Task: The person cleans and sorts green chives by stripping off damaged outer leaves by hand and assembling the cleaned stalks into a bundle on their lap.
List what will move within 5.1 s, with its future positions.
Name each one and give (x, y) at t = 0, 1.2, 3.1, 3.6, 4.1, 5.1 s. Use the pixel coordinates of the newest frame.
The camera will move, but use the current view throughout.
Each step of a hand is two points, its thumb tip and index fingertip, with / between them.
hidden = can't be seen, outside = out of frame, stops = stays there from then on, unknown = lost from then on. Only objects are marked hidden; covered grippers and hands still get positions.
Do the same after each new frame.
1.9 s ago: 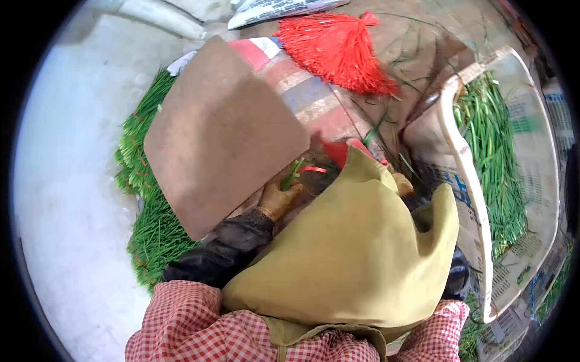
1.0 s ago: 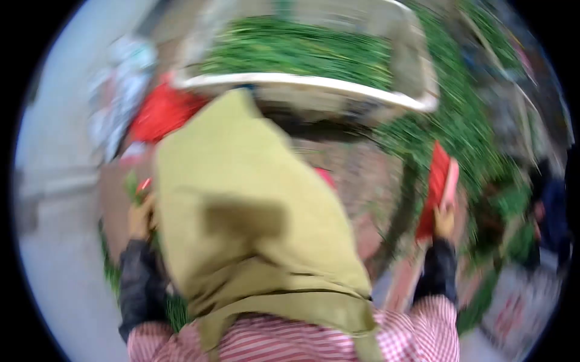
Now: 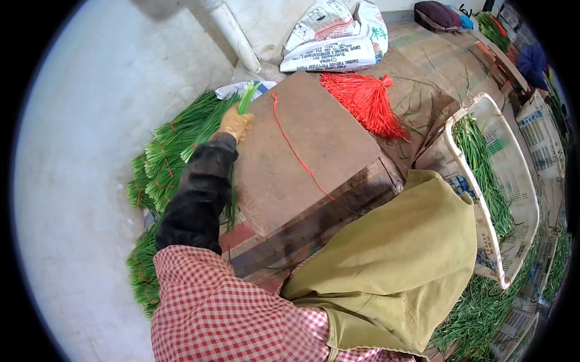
red hand brush: hidden (465, 345) (446, 310) stops
small bunch of trimmed chives: (237, 136) hidden hidden (266, 141) stops
left hand: (255, 117)/(251, 114) (493, 173)/(497, 158) (479, 191)/(480, 181) (474, 158)/(461, 163) (472, 129)/(466, 117) (472, 125)/(465, 121)
right hand: (388, 297)/(397, 294) (447, 346)/(441, 354) (484, 316)/(486, 317) (468, 157)/(479, 139) (463, 135)/(472, 121) (468, 138)/(473, 128)

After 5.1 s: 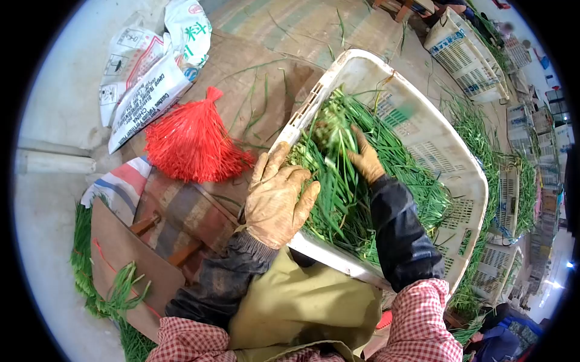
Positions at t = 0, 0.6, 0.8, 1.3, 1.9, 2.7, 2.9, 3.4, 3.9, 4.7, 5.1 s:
large bunch of green chives: (340, 154) (350, 147) (335, 163) (339, 157) (351, 150) (361, 153) (348, 162) (393, 158) (519, 279) (408, 329) (398, 341)
left hand: (316, 187)/(307, 173) (317, 186)/(308, 175) (317, 186)/(308, 175) (318, 187)/(309, 175) (316, 184)/(313, 174) (335, 135)/(336, 132) (350, 137)/(355, 136) (387, 111)/(401, 120) unknown
right hand: (348, 149)/(356, 124) (352, 161)/(365, 134) (345, 175)/(358, 145) (348, 164)/(358, 131) (360, 167)/(363, 148) (367, 183)/(374, 155) (354, 200)/(376, 158) (387, 179)/(411, 136) unknown

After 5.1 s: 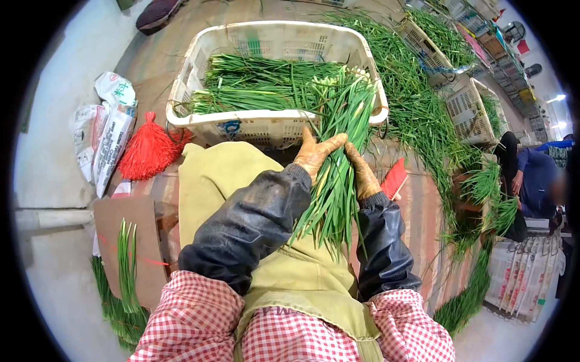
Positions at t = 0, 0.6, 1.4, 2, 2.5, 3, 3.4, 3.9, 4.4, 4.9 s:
large bunch of green chives: (338, 154) (306, 140) (309, 140) (308, 134) (439, 171) (404, 237) (386, 242) (419, 230) (487, 74) (317, 145)
left hand: (344, 138)/(313, 127) (323, 158)/(332, 158) (328, 167)/(332, 171) (330, 165)/(339, 165) (357, 229)/(350, 225) (352, 232)/(346, 225) (358, 221)/(349, 220) (369, 224)/(360, 224) (454, 198)/(456, 211) (335, 184)/(351, 191)
right hand: (349, 144)/(336, 144) (324, 186)/(345, 158) (319, 198)/(346, 171) (325, 211)/(324, 206) (487, 216)/(497, 203) (440, 234)/(445, 237) (417, 261)/(421, 242) (470, 221)/(473, 208) (533, 150)/(541, 107) (336, 222)/(346, 191)

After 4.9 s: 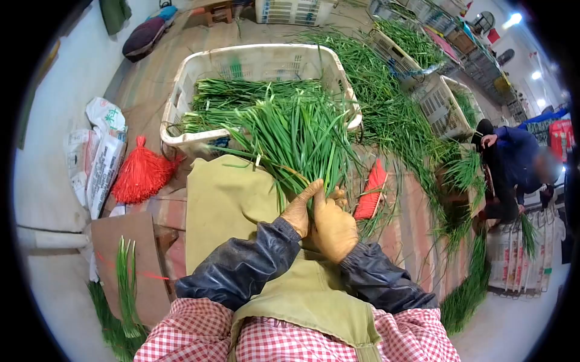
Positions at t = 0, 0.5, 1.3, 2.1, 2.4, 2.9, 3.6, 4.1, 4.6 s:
large bunch of green chives: (299, 149) (299, 158) (262, 238) (271, 247) (248, 245) (282, 241) (266, 241) (270, 239) (280, 239)
left hand: (317, 180)/(334, 187) (304, 202)/(312, 208) (194, 314)/(195, 320) (188, 303)/(191, 307) (186, 315)/(190, 315) (217, 297)/(219, 301) (201, 309)/(204, 308) (206, 303)/(206, 309) (205, 300)/(204, 306)
right hand: (323, 216)/(329, 186) (348, 160)/(316, 159) (372, 179)/(381, 173) (363, 165)/(357, 168) (346, 190)/(335, 192) (377, 217)/(379, 219) (373, 199)/(378, 196) (310, 188)/(313, 183) (394, 169)/(402, 163)

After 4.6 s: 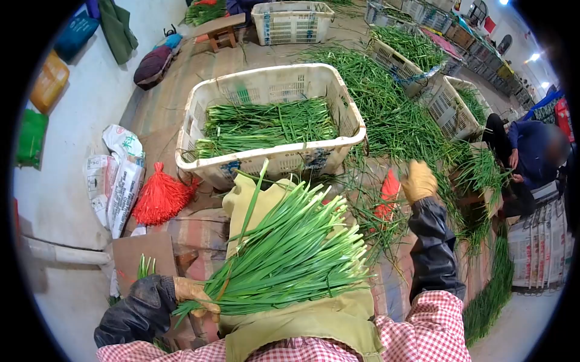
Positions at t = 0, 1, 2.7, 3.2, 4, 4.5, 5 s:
large bunch of green chives: (290, 253) (289, 258) (309, 254) (289, 257) (302, 259) (299, 258) (305, 268)
left hand: (218, 310)/(217, 316) (216, 314)/(221, 315) (219, 265)/(253, 239) (211, 299)/(227, 276) (217, 294)/(241, 278) (219, 310)/(230, 267) (221, 200)/(224, 186)
right hand: (400, 178)/(407, 171) (357, 148)/(366, 144) (377, 209)/(367, 194) (397, 205)/(398, 207) (335, 185)/(334, 190) (345, 192)/(341, 190) (381, 170)/(373, 176)

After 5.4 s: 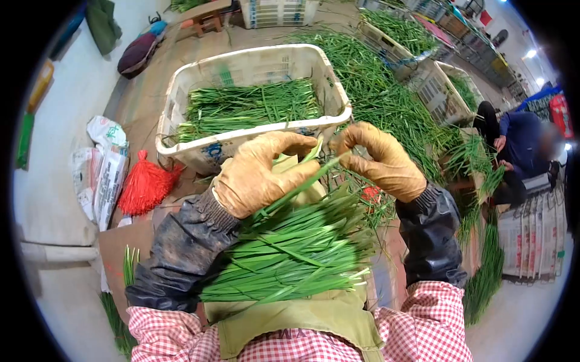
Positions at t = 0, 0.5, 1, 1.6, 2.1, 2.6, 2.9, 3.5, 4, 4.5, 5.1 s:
handful of cleaned chive stalks: (288, 193) (279, 173) (279, 174) (243, 165) (265, 167) (295, 172) (298, 167) (282, 164) (300, 178) (250, 171) (309, 183)
left hand: (310, 167)/(309, 151) (289, 144)/(301, 144) (295, 149)/(304, 149) (258, 135)/(270, 133) (290, 156)/(294, 149) (309, 180)/(308, 174) (308, 183)/(305, 176) (299, 168)/(302, 166) (314, 198)/(316, 187) (269, 166)/(280, 159) (320, 200)/(322, 179)
right hand: (340, 164)/(341, 154) (338, 193)/(336, 183) (379, 157)/(376, 155) (398, 138)/(407, 142) (309, 161)/(312, 161) (334, 186)/(331, 178) (337, 181)/(335, 176) (350, 205)/(351, 196) (338, 161)/(342, 153) (379, 134)/(378, 133) (345, 173)/(344, 171)

